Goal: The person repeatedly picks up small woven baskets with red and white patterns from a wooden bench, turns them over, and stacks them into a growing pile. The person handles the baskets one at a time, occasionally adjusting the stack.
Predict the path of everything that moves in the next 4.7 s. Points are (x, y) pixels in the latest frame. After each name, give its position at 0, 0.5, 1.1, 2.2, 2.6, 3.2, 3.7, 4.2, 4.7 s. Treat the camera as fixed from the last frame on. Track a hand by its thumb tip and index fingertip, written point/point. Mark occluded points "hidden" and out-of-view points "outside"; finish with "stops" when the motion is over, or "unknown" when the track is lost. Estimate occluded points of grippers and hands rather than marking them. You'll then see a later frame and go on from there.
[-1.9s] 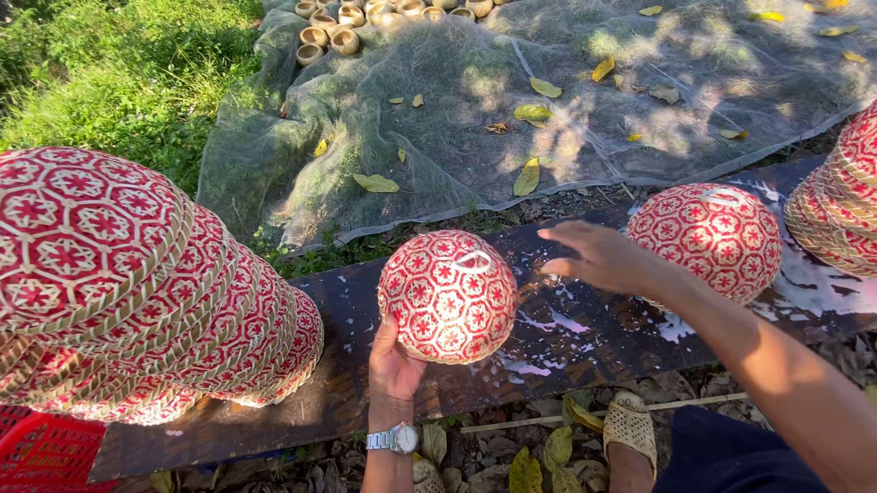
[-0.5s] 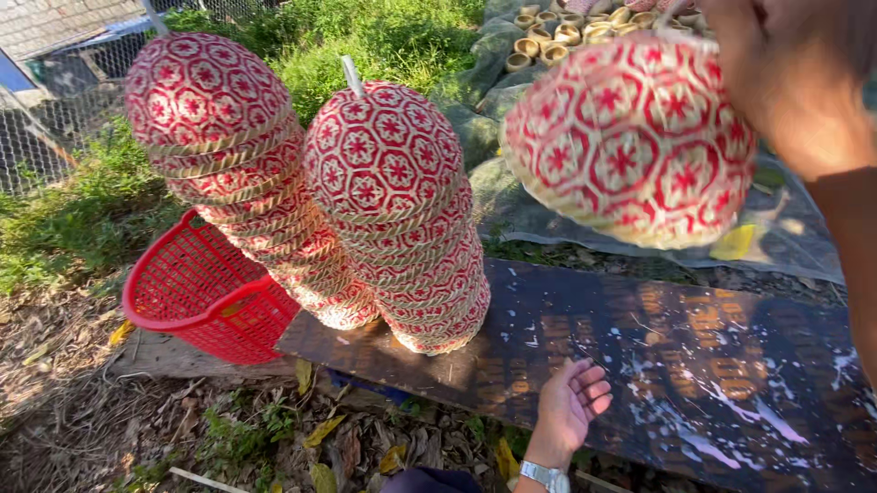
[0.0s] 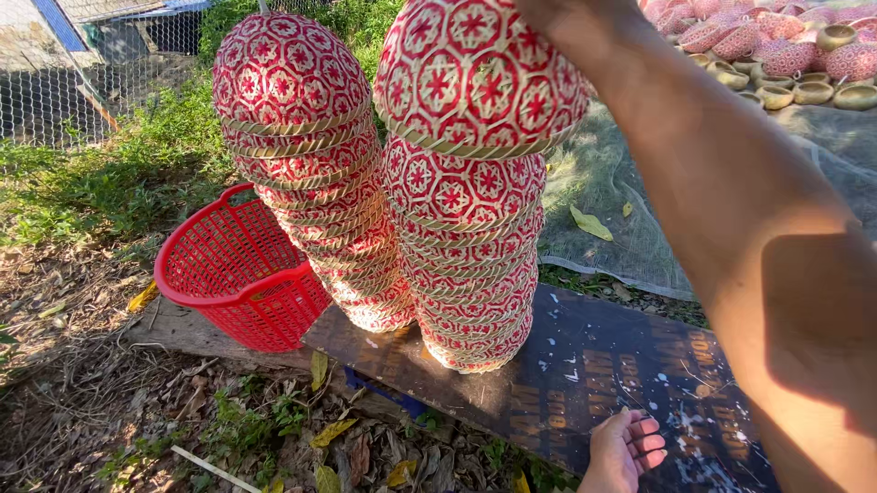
red and white woven basket: hidden hidden hidden hidden hidden (829, 427) (822, 438) outside outside
left hand: (626, 395)/(647, 402) (612, 391)/(629, 395) (628, 418)/(641, 423) outside outside (739, 379)/(768, 374) (686, 378)/(724, 376) (728, 388)/(721, 382) outside

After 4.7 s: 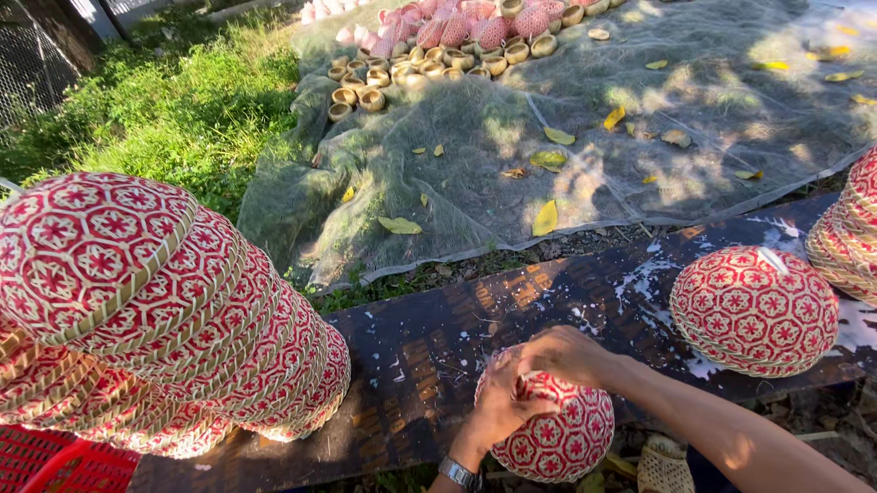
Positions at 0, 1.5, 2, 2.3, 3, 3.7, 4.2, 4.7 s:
red and white woven basket: (548, 418) (502, 365) (506, 365) (498, 319) outside (60, 227) (104, 226) (104, 226)
red and white woven basket: (754, 308) (754, 308) (754, 308) (754, 308) (754, 308) (754, 308) (754, 308) (707, 291)
left hand: (562, 411)/(541, 352) (441, 369)/(475, 348) (446, 367)/(478, 344) (397, 306)/(424, 280) outside outside unknown
right hand: (523, 365)/(529, 368) (490, 428)/(470, 371) (494, 431)/(468, 370) (502, 388)/(482, 338) (571, 359)/(559, 339) (587, 370)/(576, 345) (757, 235)/(786, 222) (738, 238)/(751, 241)

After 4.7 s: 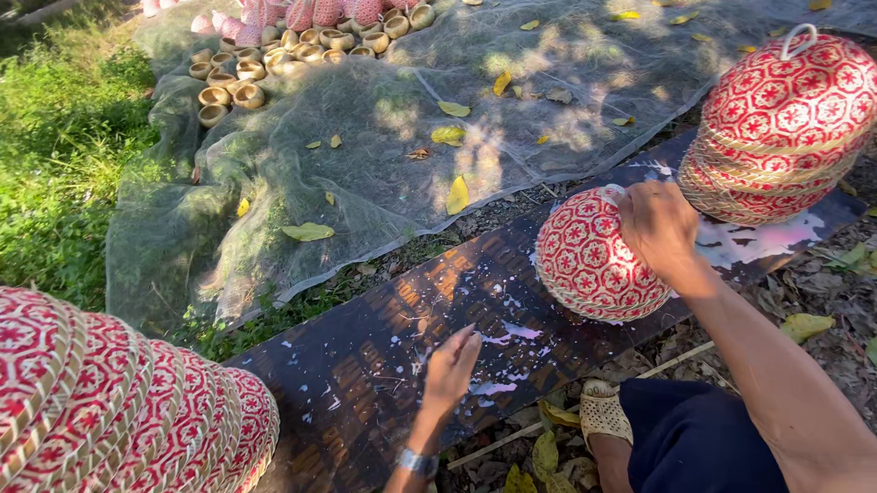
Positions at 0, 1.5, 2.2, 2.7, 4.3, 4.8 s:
red and white woven basket: hidden (403, 319) (452, 312) (455, 313) outside outside
red and white woven basket: (603, 253) (590, 243) (623, 267) stops
left hand: (474, 338)/(470, 323) (351, 369)/(357, 343) (364, 366)/(360, 348) (381, 348)/(393, 332) unknown
right hand: (620, 197)/(631, 197) (644, 194)/(655, 209) (468, 273)/(472, 286) (476, 275)/(474, 288) outside outside

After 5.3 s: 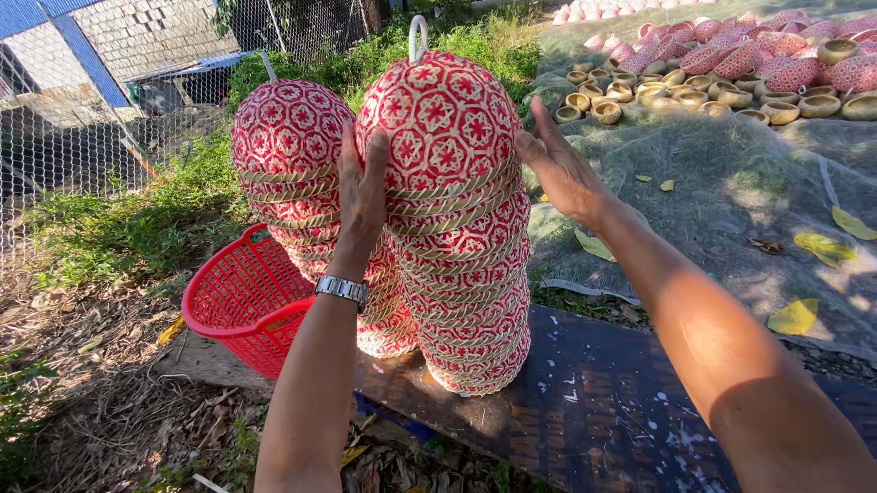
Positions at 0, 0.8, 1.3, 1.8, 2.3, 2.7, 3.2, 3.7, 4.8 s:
red and white woven basket: (438, 126) (592, 152) stops
red and white woven basket: outside outside outside outside (840, 449) (765, 424) (712, 448) (703, 447) (616, 397)
left hand: (378, 142)/(342, 125) (680, 380)/(692, 340) outside (804, 469)/(839, 489) (729, 423)/(761, 419) (708, 404)/(694, 373) (658, 428)/(660, 382) (658, 434)/(663, 382) (642, 427)/(592, 378)
right hand: (521, 136)/(537, 102) outside outside outside outside outside/(730, 482) (692, 461)/(694, 420) (683, 460)/(683, 413) (686, 409)/(703, 395)

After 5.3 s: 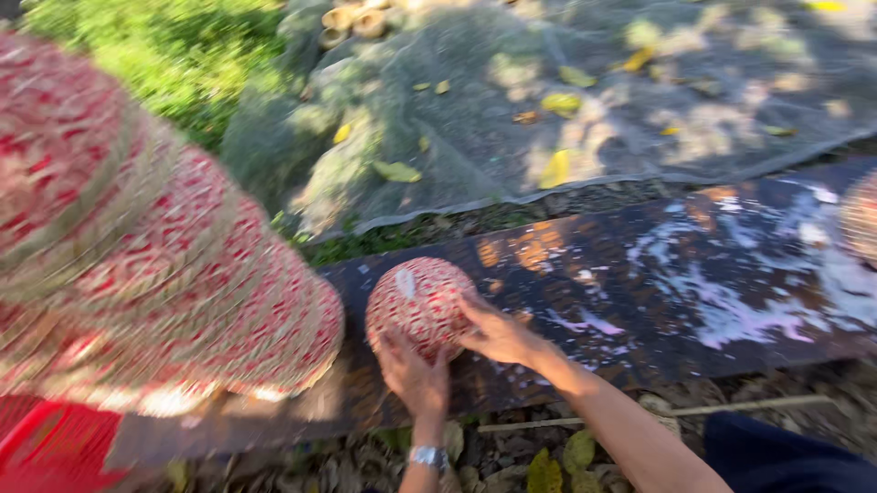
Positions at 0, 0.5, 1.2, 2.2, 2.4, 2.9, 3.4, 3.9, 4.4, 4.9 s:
red and white woven basket: outside outside outside (585, 295) (595, 283) (609, 263) (613, 293) (628, 313) (594, 301) (605, 305)
left hand: (447, 345)/(385, 322) (490, 316)/(452, 289) (544, 325)/(530, 296) (488, 307)/(521, 285) (502, 296)/(529, 277) (524, 284)/(524, 252) (536, 316)/(519, 270) (554, 333)/(532, 280) (517, 325)/(501, 274) (513, 314)/(505, 259)
right hand: (451, 339)/(449, 289) outside outside (684, 235)/(650, 256) (672, 251)/(647, 236) (584, 360)/(564, 328) (583, 337)/(579, 295) (591, 341)/(572, 288) (608, 308)/(596, 284) (576, 345)/(567, 305)

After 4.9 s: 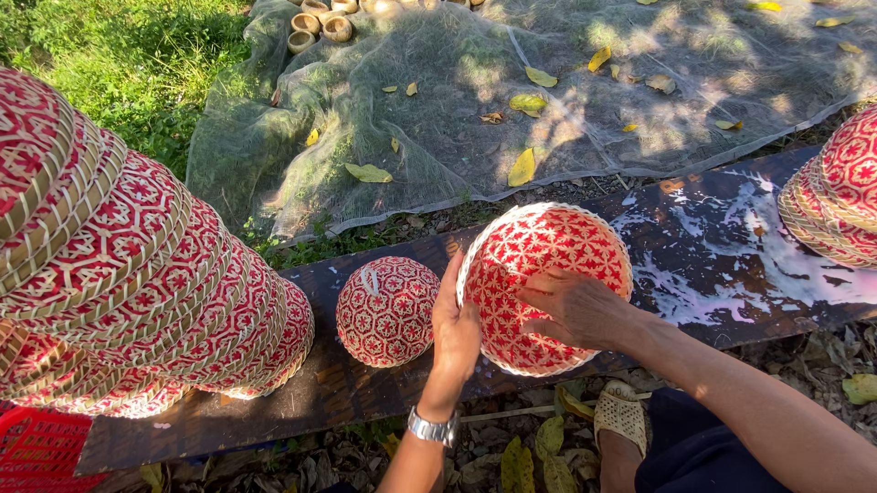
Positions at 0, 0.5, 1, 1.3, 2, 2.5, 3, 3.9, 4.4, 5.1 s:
red and white woven basket: (544, 289) (529, 309) (528, 308) (529, 310) (496, 254) (408, 262) (348, 263) (404, 299) (401, 297) (386, 293)
left hand: (467, 303)/(457, 251) (491, 277)/(503, 245) (486, 278)/(500, 246) (488, 286)/(503, 252) (459, 276)/(464, 233) (393, 333)/(329, 260) (318, 308)/(272, 275) (393, 333)/(350, 319) (388, 341)/(350, 309) (385, 342)/(333, 320)
right hand: (527, 330)/(520, 293) (486, 351)/(494, 306) (484, 344)/(500, 300) (482, 340)/(501, 301) (550, 258)/(522, 257) (476, 268)/(459, 252) (416, 280)/(402, 268) (432, 319)/(455, 279) (426, 341)/(447, 292) (532, 250)/(537, 211)

